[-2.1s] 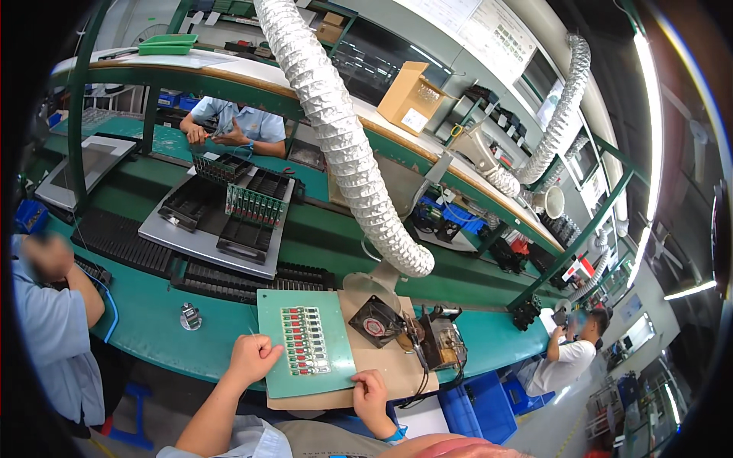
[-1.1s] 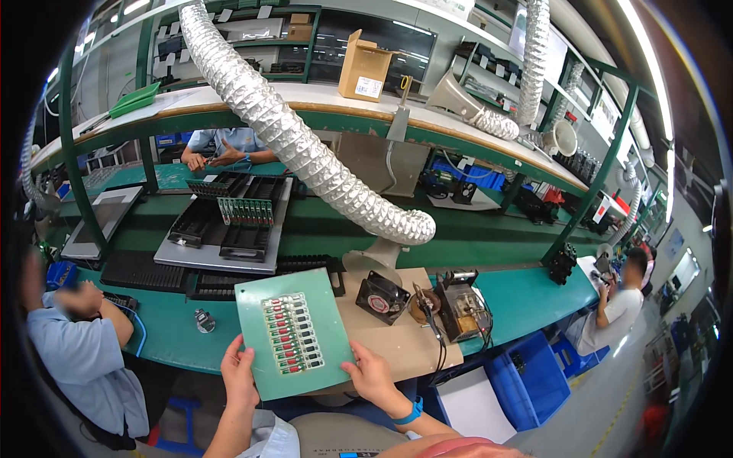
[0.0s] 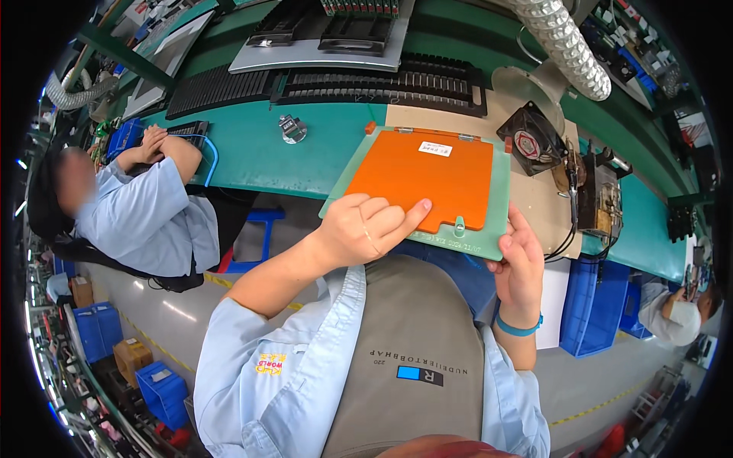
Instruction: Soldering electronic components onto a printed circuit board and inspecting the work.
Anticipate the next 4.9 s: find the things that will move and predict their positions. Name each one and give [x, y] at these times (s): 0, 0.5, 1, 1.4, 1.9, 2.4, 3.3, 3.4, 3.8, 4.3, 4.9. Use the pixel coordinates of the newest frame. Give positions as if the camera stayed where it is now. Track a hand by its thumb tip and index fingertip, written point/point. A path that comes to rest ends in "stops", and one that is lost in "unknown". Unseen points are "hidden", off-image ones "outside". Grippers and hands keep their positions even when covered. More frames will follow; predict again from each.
green soldering fixture with orange hinged lid: [421, 189] [426, 182] [425, 181] [423, 181] [419, 171] [421, 151] [404, 142] [401, 141] [388, 135] [384, 128] [409, 148]
thin solder wire: [368, 231] [383, 232] [347, 193] [327, 174] [330, 163] [333, 153] hidden hidden hidden hidden [383, 181]
left hand: [397, 213]/[421, 204] [411, 239]/[424, 231] [372, 223]/[380, 202] [346, 183]/[350, 166] [336, 170]/[338, 151] [347, 156]/[350, 140] [355, 190]/[361, 174] [353, 191]/[355, 174] [331, 174]/[346, 160] [330, 164]/[341, 142] [388, 186]/[387, 178]
right hand: [506, 232]/[499, 197] [496, 223]/[493, 199] [496, 224]/[495, 204] [488, 221]/[482, 209] [490, 213]/[482, 199] [489, 190]/[487, 178] [424, 192]/[437, 186] [421, 193]/[434, 187] [416, 180]/[422, 179] [412, 182]/[419, 177] [457, 197]/[461, 180]

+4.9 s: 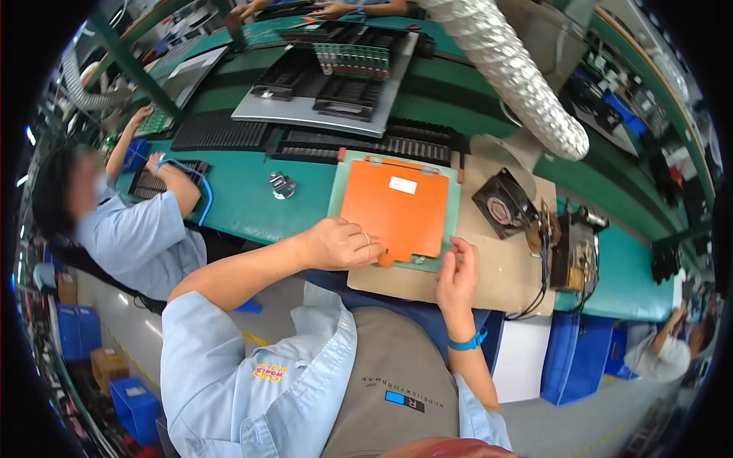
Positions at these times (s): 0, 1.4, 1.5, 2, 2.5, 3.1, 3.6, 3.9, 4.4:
green circuit board panel with red components: hidden [392, 208] [392, 208] [392, 208] [392, 208] [392, 208] [395, 207] [398, 200] [403, 164]
thin solder wire: [368, 240] [391, 59] [390, 58] [392, 72] [388, 71] [386, 183] [391, 172] [397, 160] [394, 115]
left hand: [372, 245]/[372, 238] [400, 84]/[391, 78] [401, 84]/[391, 79] [403, 95]/[389, 90] [402, 100]/[395, 88] [380, 233]/[408, 185] [378, 226]/[407, 181] [387, 212]/[404, 182] [389, 150]/[391, 143]
right hand: [438, 258]/[443, 242] [433, 275]/[435, 256] [431, 277]/[434, 258] [429, 278]/[434, 260] [428, 277]/[434, 261] [430, 278]/[434, 263] stops

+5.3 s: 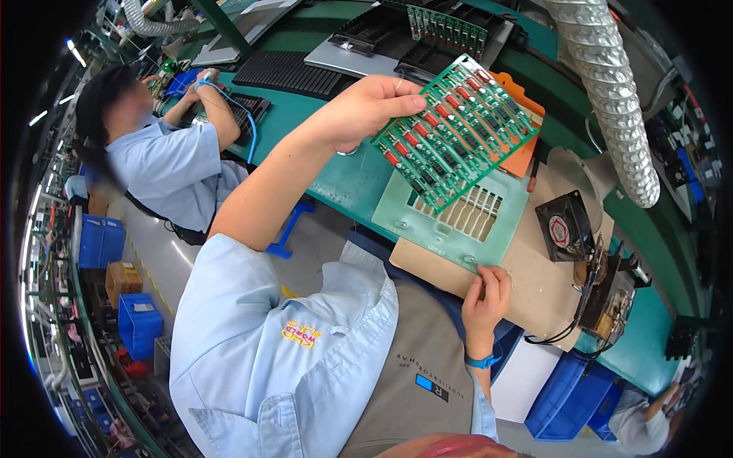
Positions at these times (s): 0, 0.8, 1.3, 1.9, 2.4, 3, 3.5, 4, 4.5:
green circuit board panel with red components: [456, 134] [470, 163] [457, 157] [329, 11] [368, 5] [368, 5] outside stops
green circuit board panel with red components: [447, 31] [447, 31] [447, 31] [447, 31] [447, 31] [447, 31] [449, 35] [439, 19] [433, 144]
thin solder wire: [399, 85] [415, 107] [405, 103] [269, 82] hidden hidden outside outside [372, 126]
left hand: [418, 104]/[426, 114] [440, 122]/[456, 132] [427, 117]/[442, 127] [300, 13]/[304, 9] outside [352, 0]/outside [423, 13]/[432, 10] outside [394, 138]/[404, 136]

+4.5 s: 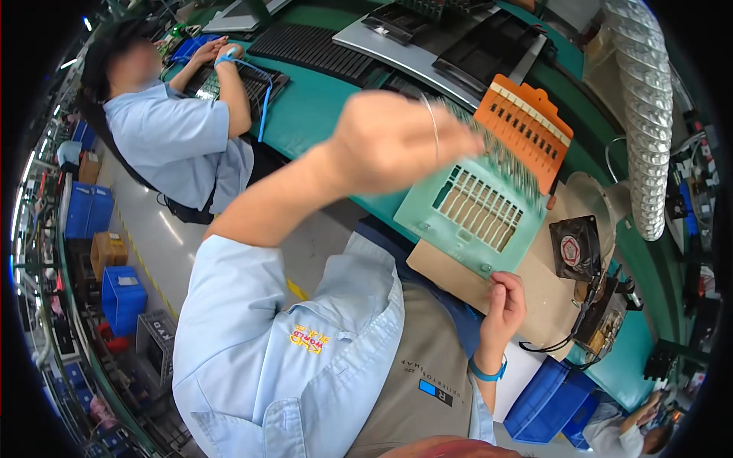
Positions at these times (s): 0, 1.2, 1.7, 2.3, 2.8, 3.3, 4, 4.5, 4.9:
green circuit board panel with red components: [487, 155] [512, 235] [498, 235] [498, 242] [492, 238] [459, 263] [470, 250] [491, 204] [485, 204]
thin solder wire: [433, 124] [357, 112] [354, 127] [442, 182] [429, 172] [485, 174] [454, 140] [427, 171] [427, 174]
left hand: [453, 141]/[465, 141] [381, 124]/[384, 115] [384, 146]/[387, 127] [455, 215]/[468, 193] [450, 205]/[463, 183] [489, 203]/[503, 203] [464, 160]/[476, 166] [431, 194]/[441, 187] [429, 198]/[439, 188]
right hand: [496, 284]/[495, 274] [524, 285]/[514, 282] [511, 289]/[505, 276] [508, 299]/[498, 288] [479, 303]/[477, 294] [522, 270]/[516, 267] [523, 279]/[515, 278] [525, 262]/[516, 261] [519, 262]/[510, 259]

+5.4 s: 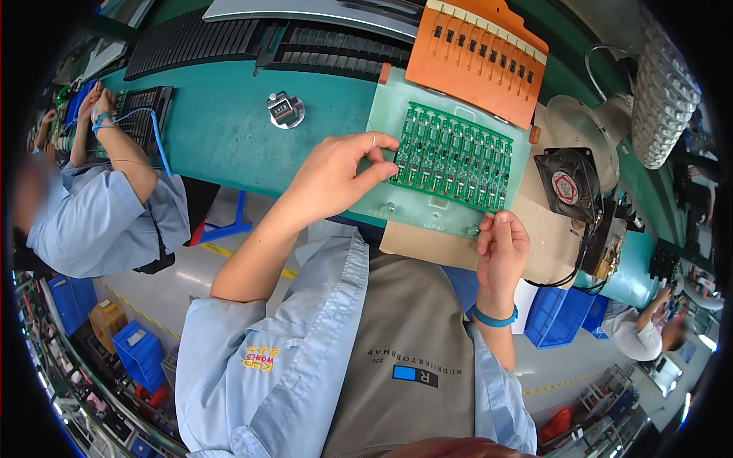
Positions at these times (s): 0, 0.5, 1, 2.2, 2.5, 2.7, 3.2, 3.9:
thin solder wire: [374, 141] [372, 144] [374, 140] [404, 21] outside outside hidden hidden
left hand: [385, 170]/[391, 148] [381, 188]/[398, 139] [377, 185]/[398, 139] [367, 159]/[369, 110] [446, 45]/[420, 10] [445, 31]/[420, 1] [442, 6]/outside [384, 190]/[397, 174]
right hand: [503, 214]/[490, 214] [493, 215]/[481, 215] [483, 220]/[485, 221] [476, 212]/[483, 200] [492, 213]/[495, 204] [488, 208]/[491, 200] [490, 199]/[491, 192] [515, 209]/[506, 197]

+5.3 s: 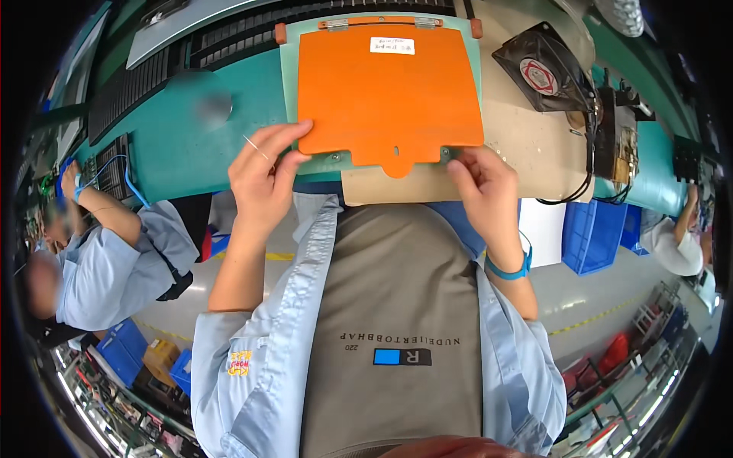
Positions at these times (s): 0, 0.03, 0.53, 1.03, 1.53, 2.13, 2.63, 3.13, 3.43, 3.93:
green soldering fixture with orange hinged lid: [387, 97] [387, 98] [393, 87] [393, 79] [391, 81] [380, 84] [380, 88] [380, 90] [380, 85] [444, 218]
thin solder wire: [257, 148] [257, 151] [302, 134] [337, 108] [375, 84] [296, 113] [295, 111] [289, 157] [286, 181] [206, 343]
left hand: [305, 158]/[310, 130] [306, 158]/[311, 129] [322, 149]/[326, 130] [365, 140]/[367, 125] [385, 143]/[388, 121] [318, 139]/[325, 107] [313, 139]/[328, 109] [296, 120]/[279, 89] [307, 98]/[291, 72] [332, 294]/[344, 318]
right hand: [460, 168]/[457, 149] [457, 168]/[455, 149] [454, 171]/[453, 156] [445, 151]/[445, 144] [452, 139]/[449, 125] [361, 165]/[347, 130] [339, 147]/[326, 118] [429, 138]/[438, 101] [452, 114]/[467, 78] [505, 176]/[506, 113]

